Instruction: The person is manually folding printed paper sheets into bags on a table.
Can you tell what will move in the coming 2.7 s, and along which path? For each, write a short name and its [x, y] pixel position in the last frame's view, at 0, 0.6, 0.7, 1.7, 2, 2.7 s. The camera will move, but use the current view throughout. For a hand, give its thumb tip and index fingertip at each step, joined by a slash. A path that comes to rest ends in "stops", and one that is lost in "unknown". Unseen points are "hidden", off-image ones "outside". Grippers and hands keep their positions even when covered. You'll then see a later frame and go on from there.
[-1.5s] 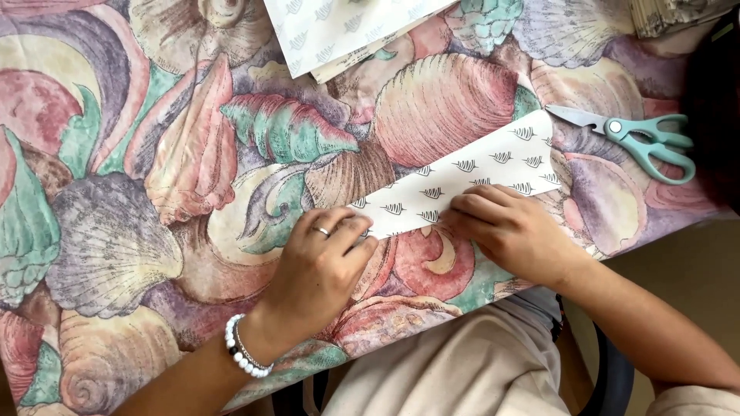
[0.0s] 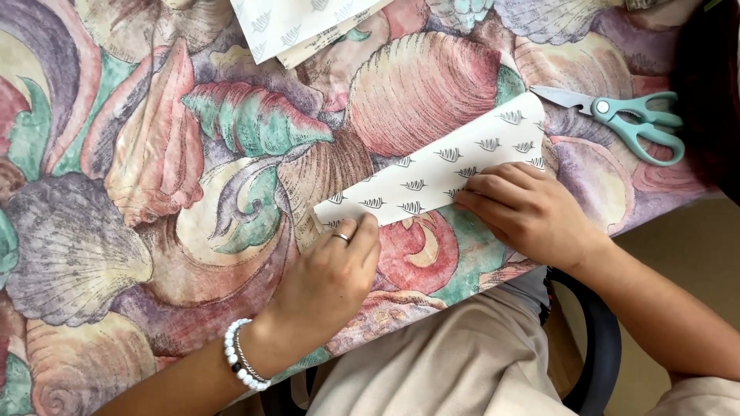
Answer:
left hand: [355, 246]/[371, 229] [361, 225]/[393, 207] [376, 224]/[393, 214] [378, 229]/[392, 219] [379, 228]/[391, 216] [377, 222]/[385, 216]
right hand: [466, 205]/[458, 195] [494, 200]/[489, 190] [495, 193]/[491, 193] [471, 201]/[465, 189] [487, 201]/[475, 187] [485, 195]/[486, 184]

